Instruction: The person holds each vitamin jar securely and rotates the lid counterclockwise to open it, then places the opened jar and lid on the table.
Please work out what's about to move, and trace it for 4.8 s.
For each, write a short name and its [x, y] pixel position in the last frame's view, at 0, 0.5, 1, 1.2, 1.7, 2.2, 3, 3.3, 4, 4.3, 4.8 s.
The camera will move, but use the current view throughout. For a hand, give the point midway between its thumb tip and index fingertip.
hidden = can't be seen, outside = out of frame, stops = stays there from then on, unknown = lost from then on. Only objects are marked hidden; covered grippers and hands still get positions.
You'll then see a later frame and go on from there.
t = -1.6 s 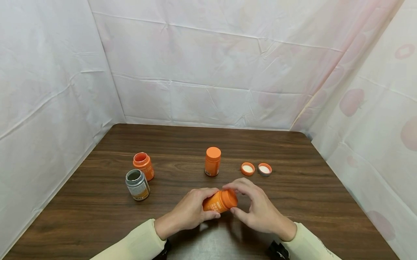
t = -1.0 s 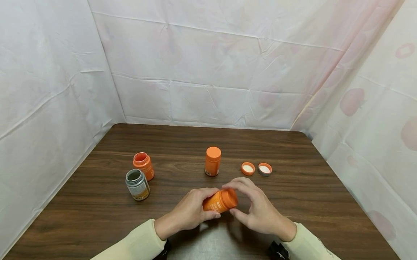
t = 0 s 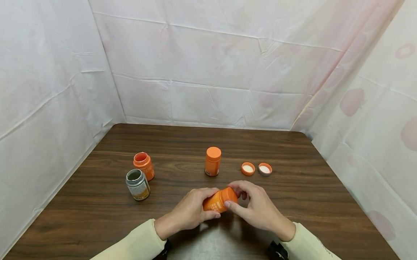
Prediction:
orange jar lid: [230, 196] [230, 198] [230, 199] [230, 199] [230, 196] [230, 195] [230, 197] [231, 197] [233, 198] [234, 197] [239, 196]
right hand: [225, 198] [226, 200] [229, 202] [227, 201] [226, 196] [226, 198] [227, 199] [227, 199] [231, 201] [233, 200] [238, 200]

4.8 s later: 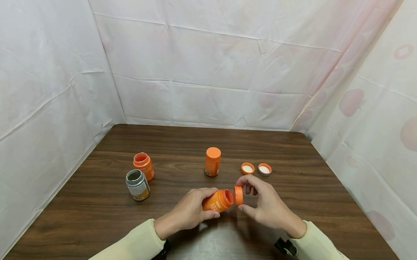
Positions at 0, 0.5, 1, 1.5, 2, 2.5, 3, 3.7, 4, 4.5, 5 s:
orange vitamin jar: [217, 201] [217, 202] [217, 201] [217, 201] [216, 199] [214, 197] [212, 195] [210, 194] [208, 193] [205, 191] [203, 188]
orange jar lid: [238, 196] [241, 195] [242, 194] [243, 192] [246, 191] [249, 188] [252, 187] [260, 181] [263, 181] [267, 181] [269, 183]
left hand: [221, 209] [221, 209] [221, 209] [221, 208] [219, 204] [217, 202] [214, 200] [212, 197] [211, 197] [208, 194] [204, 192]
right hand: [238, 199] [241, 199] [241, 197] [243, 196] [247, 194] [250, 191] [254, 189] [262, 185] [266, 183] [269, 183] [271, 186]

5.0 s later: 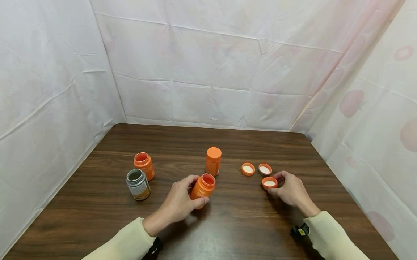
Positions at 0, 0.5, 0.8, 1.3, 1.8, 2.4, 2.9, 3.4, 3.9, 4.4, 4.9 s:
orange vitamin jar: [203, 188] [198, 183] [193, 178] [185, 169] [180, 165] [175, 162] [172, 161] stops
left hand: [205, 192] [199, 186] [193, 179] [185, 170] [179, 166] [173, 163] [170, 163] [170, 161] [179, 153] [192, 154] [203, 158]
right hand: [271, 187] [273, 190] [273, 188] [268, 184] [258, 186] [246, 192] [240, 199] stops

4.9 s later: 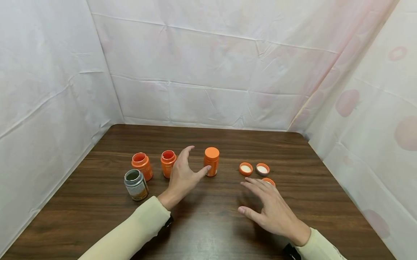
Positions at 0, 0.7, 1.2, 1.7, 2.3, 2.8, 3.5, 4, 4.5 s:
orange vitamin jar: [211, 166] [211, 166] [211, 165] [211, 166] [211, 166] [209, 168] [209, 172] [208, 178] [209, 182]
orange jar lid: [212, 153] [212, 153] [212, 153] [212, 153] [212, 153] [211, 155] [212, 159] [214, 165] [216, 170]
left hand: [201, 158] [206, 161] [209, 162] [210, 161] [211, 161] [210, 162] [210, 168] [211, 175] [213, 180]

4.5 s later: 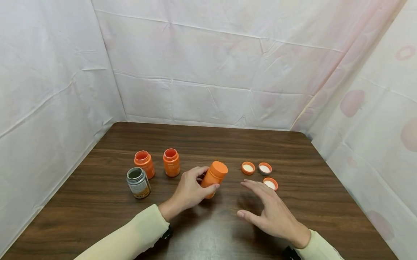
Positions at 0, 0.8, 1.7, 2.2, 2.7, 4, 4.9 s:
orange vitamin jar: [211, 181] [210, 189] [209, 197] stops
orange jar lid: [219, 170] [221, 181] [223, 192] [224, 194] stops
left hand: [215, 179] [215, 189] [216, 200] [217, 202] [217, 203] stops
right hand: [239, 199] [238, 197] [229, 195] [223, 195] [221, 197] [220, 197] [222, 199]

